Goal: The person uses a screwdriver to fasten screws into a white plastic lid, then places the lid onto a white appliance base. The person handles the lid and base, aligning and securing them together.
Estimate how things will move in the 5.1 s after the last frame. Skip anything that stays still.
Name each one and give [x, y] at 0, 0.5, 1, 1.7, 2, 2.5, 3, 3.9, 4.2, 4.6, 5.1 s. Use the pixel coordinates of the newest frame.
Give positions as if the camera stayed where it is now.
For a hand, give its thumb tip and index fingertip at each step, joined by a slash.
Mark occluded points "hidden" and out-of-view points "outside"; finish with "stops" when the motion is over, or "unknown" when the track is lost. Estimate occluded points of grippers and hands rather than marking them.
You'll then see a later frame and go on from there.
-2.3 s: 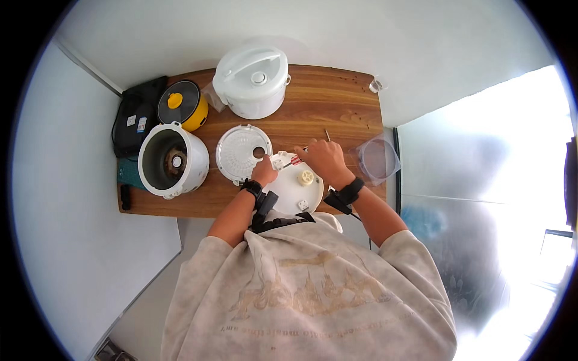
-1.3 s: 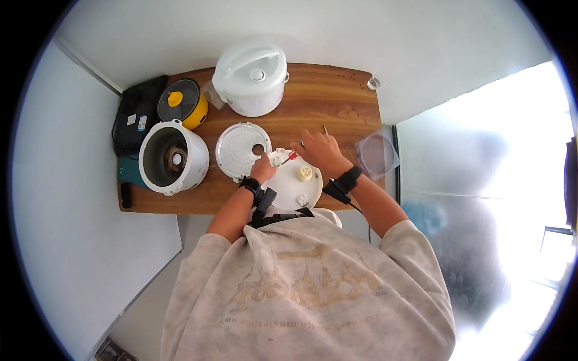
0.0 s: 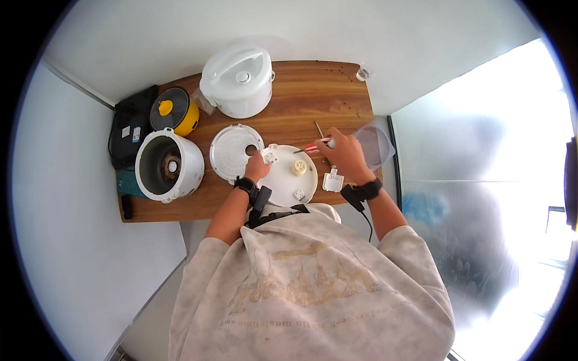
red and white handled screwdriver: [313, 147] [330, 161] [329, 162] [331, 162] [324, 161] [314, 161] [310, 157] [310, 156] [312, 155] [307, 160] [311, 165]
small metal screw: hidden hidden hidden hidden hidden [277, 156] [271, 151] [270, 146] [269, 148] [264, 157] [266, 163]
left hand: [268, 165]/[259, 156] [269, 163]/[260, 151] [264, 155]/[257, 146] [269, 151]/[268, 146] [283, 155]/[286, 151] [270, 154]/[276, 152] [265, 147]/[271, 145] [264, 147]/[267, 144] [263, 148]/[267, 144] [259, 160]/[262, 153] [263, 166]/[266, 158]
right hand: [317, 144]/[329, 141] [334, 161]/[345, 161] [330, 163]/[344, 163] [335, 160]/[346, 159] [337, 160]/[345, 156] [327, 161]/[336, 156] [327, 160]/[333, 153] [325, 165]/[332, 151] [329, 163]/[336, 150] [326, 166]/[331, 155] [334, 159]/[333, 162]

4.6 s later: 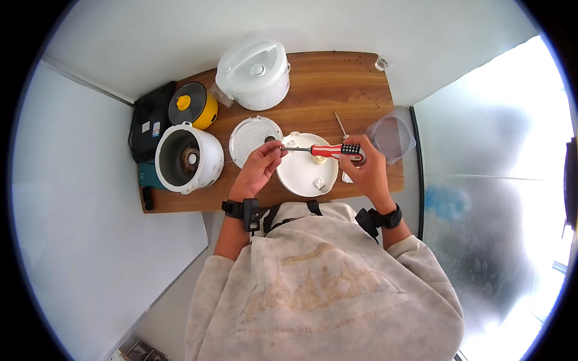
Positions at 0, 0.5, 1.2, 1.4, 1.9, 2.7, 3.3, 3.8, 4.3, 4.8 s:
red and white handled screwdriver: [323, 151] [328, 156] [334, 157] [333, 161] [349, 173] [349, 164] [334, 180] [328, 182] [323, 179] [318, 180]
small metal screw: [282, 148] [284, 154] [296, 145] [293, 145] [315, 149] [315, 147] [310, 174] [305, 177] hidden hidden
left hand: [277, 151]/[280, 144] [280, 157]/[284, 149] [292, 148]/[297, 142] [292, 146]/[298, 136] [286, 168]/[273, 171] [292, 148]/[286, 148] [296, 166]/[299, 160] stops
right hand: [342, 156]/[347, 146] [351, 150]/[350, 153] [347, 175]/[358, 158] [346, 179]/[357, 163] [358, 192]/[370, 180] [359, 180]/[369, 168] [341, 190]/[351, 176] [333, 189]/[343, 178] [327, 184]/[341, 171] [325, 183]/[334, 171]

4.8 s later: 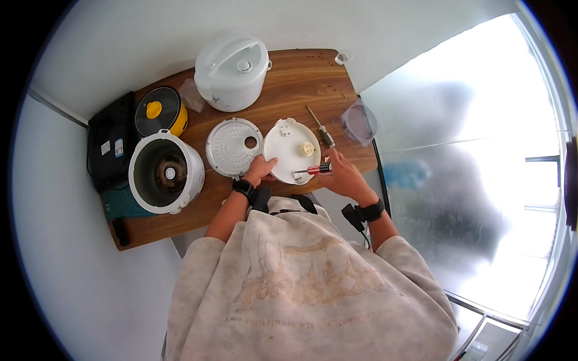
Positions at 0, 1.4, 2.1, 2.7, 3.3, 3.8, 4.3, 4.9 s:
right hand: [322, 171]/[329, 158] [319, 173]/[320, 162] [311, 173]/[318, 159] [320, 179]/[326, 167] [322, 175]/[323, 161] [315, 179]/[321, 168] [318, 174]/[328, 167] [316, 177]/[321, 165]

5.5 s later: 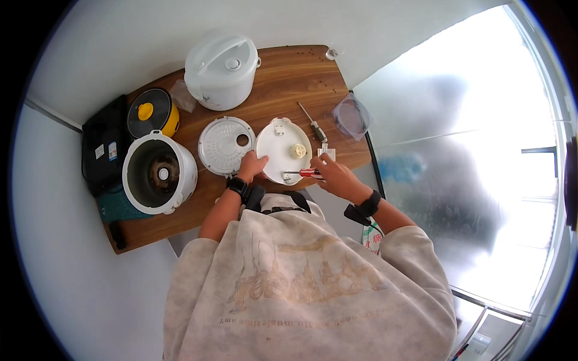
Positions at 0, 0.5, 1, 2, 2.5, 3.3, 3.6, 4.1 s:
right hand: [316, 177]/[316, 164] [310, 185]/[312, 176] [307, 181]/[304, 176] [308, 178]/[309, 170] [305, 177]/[307, 174] [304, 175]/[308, 173] [307, 175]/[316, 172] [309, 175]/[319, 182]

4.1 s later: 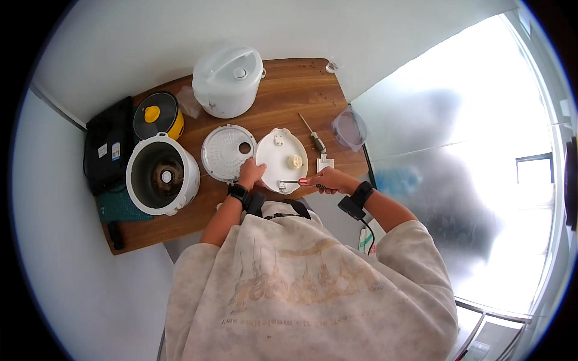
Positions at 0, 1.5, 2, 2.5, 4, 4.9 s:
red and white handled screwdriver: [305, 182] [327, 159] [321, 154] [308, 154] [307, 162] [317, 173]
small metal screw: hidden hidden hidden [270, 134] [266, 146] [297, 167]
left hand: [263, 165]/[258, 164] [249, 158]/[248, 161] [262, 145]/[264, 147] [267, 135]/[274, 134] [264, 147]/[263, 144] [255, 149]/[248, 147]
right hand: [308, 183]/[317, 189] [329, 165]/[335, 161] [327, 164]/[331, 157] [317, 167]/[320, 158] [318, 176]/[320, 163] [324, 178]/[323, 170]

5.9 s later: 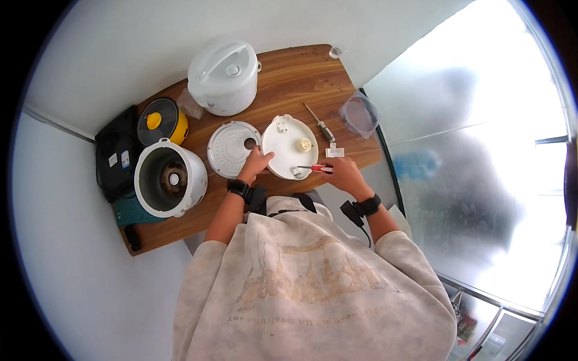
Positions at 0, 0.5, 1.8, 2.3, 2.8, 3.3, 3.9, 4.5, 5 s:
right hand: [324, 174]/[322, 166] [322, 162]/[328, 153] [321, 166]/[329, 156] [316, 165]/[322, 157] [316, 172]/[320, 159] [318, 171]/[322, 161] [321, 174]/[325, 163] [325, 177]/[323, 168] [324, 176]/[322, 167]

